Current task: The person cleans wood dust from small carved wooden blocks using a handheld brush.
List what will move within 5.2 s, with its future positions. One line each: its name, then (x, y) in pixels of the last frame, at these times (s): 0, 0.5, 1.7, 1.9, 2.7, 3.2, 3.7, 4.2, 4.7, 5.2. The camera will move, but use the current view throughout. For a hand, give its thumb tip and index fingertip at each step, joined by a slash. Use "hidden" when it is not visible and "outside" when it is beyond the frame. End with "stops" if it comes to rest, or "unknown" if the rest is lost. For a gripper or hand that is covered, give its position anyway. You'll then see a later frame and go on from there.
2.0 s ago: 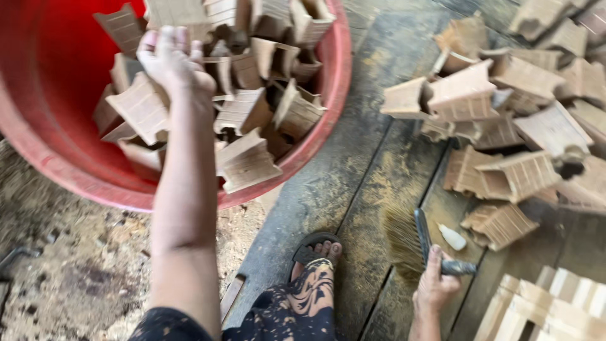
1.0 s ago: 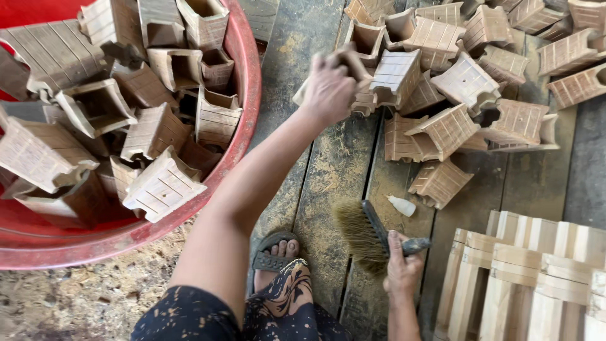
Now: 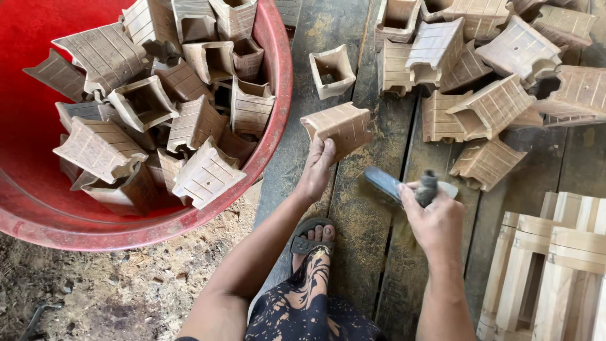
handheld brush with dark handle: (393, 188) (384, 191) (435, 191) (425, 187) (406, 184) (460, 173) (403, 180) (443, 177) (477, 176) (407, 186)
carved hollow wooden block: (338, 131) (322, 129) (332, 145) (333, 145) (337, 139) (368, 164) (359, 161) (356, 157) (339, 162) (345, 164)
left hand: (334, 135)/(341, 131) (317, 129)/(309, 123) (324, 145)/(323, 159) (322, 139)/(324, 149) (317, 137)/(327, 136) (349, 186)/(353, 182) (362, 171)/(335, 125) (356, 184)/(333, 117) (334, 173)/(328, 117) (324, 149)/(341, 124)
right hand: (403, 185)/(409, 186) (395, 196)/(401, 193) (444, 199)/(446, 199) (436, 195)/(438, 196) (413, 193)/(420, 192) (468, 177)/(471, 176) (409, 191)/(417, 182) (451, 195)/(455, 186) (489, 186)/(493, 183) (455, 196)/(453, 186)

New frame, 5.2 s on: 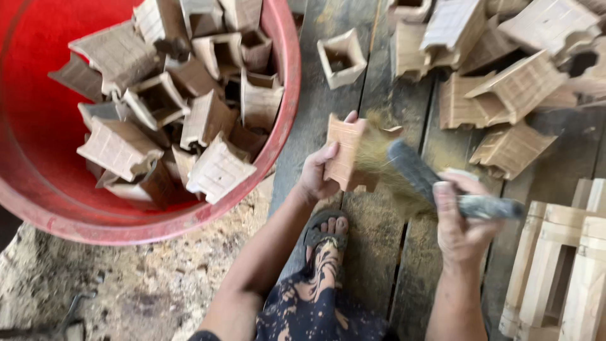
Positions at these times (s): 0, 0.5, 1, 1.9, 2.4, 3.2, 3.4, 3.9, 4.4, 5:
handheld brush with dark handle: (417, 175) (458, 173) (486, 169) (436, 163) (467, 169) (446, 158) (397, 176) (489, 179) (509, 140) (517, 166)
carved hollow wooden block: (352, 153) (355, 147) (346, 140) (334, 132) (351, 138) (345, 152) (347, 138) (348, 140) (367, 157) (365, 149)
left hand: (331, 138)/(349, 113) (327, 136)/(349, 129) (320, 142)/(348, 127) (320, 128)/(337, 132) (334, 137)/(349, 131) (324, 142)/(347, 139) (321, 130)/(357, 128) (351, 161)/(348, 126) (367, 174)/(351, 130) (365, 169)/(343, 124)
right hand: (467, 186)/(466, 175) (463, 192)/(465, 181) (505, 191)/(498, 186) (443, 171)/(449, 172) (473, 178)/(477, 179) (456, 165)/(455, 168) (429, 183)/(426, 174) (506, 181)/(507, 186) (522, 157)/(531, 162) (545, 183)/(541, 185)

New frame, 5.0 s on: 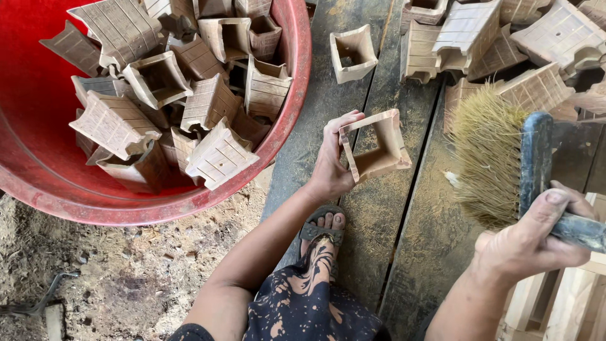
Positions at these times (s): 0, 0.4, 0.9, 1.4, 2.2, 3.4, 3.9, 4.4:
handheld brush with dark handle: (532, 172) (566, 185) (478, 187) (423, 187) (584, 263) outside (514, 225) (530, 220)
carved hollow wooden block: (375, 146) (379, 148) (367, 144) (353, 164) (182, 54) (260, 52) stops
carved hollow wooden block: (353, 54) (353, 54) (353, 54) (353, 54) (353, 54) (465, 178) (459, 170) (445, 168)
left hand: (374, 166)/(357, 118) (380, 169)/(359, 124) (371, 165)/(354, 126) (346, 184)/(341, 146) (159, 29)/(86, 15) (438, 176)/(437, 158) (416, 175)/(433, 168) (399, 175)/(413, 157)
right hand: (560, 191)/(554, 193) (597, 223)/(571, 210) (505, 198)/(510, 198) (469, 194)/(471, 199) (591, 280)/outside outside (533, 229)/(529, 221) (546, 235)/(550, 226)

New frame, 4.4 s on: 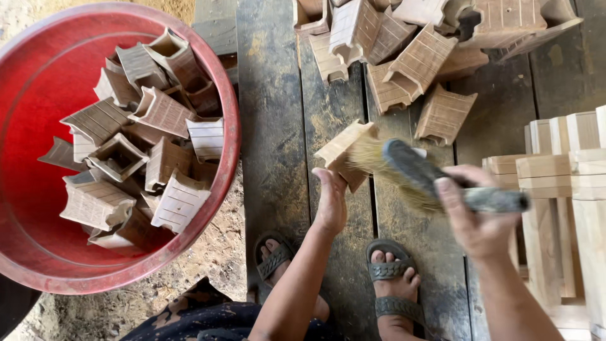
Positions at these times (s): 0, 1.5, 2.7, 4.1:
handheld brush with dark handle: (421, 176) (433, 199) (428, 202) (452, 181)
carved hollow wooden block: (347, 153) (340, 168) (364, 166) (347, 193)
left hand: (310, 172)/(336, 152) (331, 175)/(329, 164) (357, 185)/(355, 168) (324, 178)/(343, 163)
right hand: (437, 186)/(441, 176) (446, 203)/(455, 201) (447, 197)/(449, 197) (466, 186)/(466, 185)

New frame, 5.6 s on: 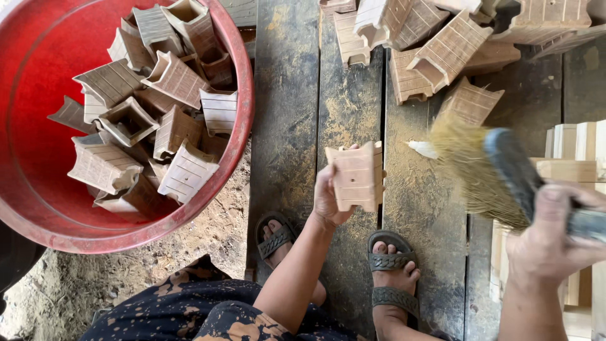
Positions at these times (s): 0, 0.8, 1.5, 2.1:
handheld brush with dark handle: (511, 178) (426, 185) (457, 170) (429, 185)
left hand: (330, 168)/(360, 147) (335, 159)/(357, 151) (327, 163)/(347, 153) (334, 159)/(361, 152)
right hand: (546, 191)/(558, 194) (447, 188)/(448, 187) (473, 176)/(475, 177) (441, 199)/(444, 192)

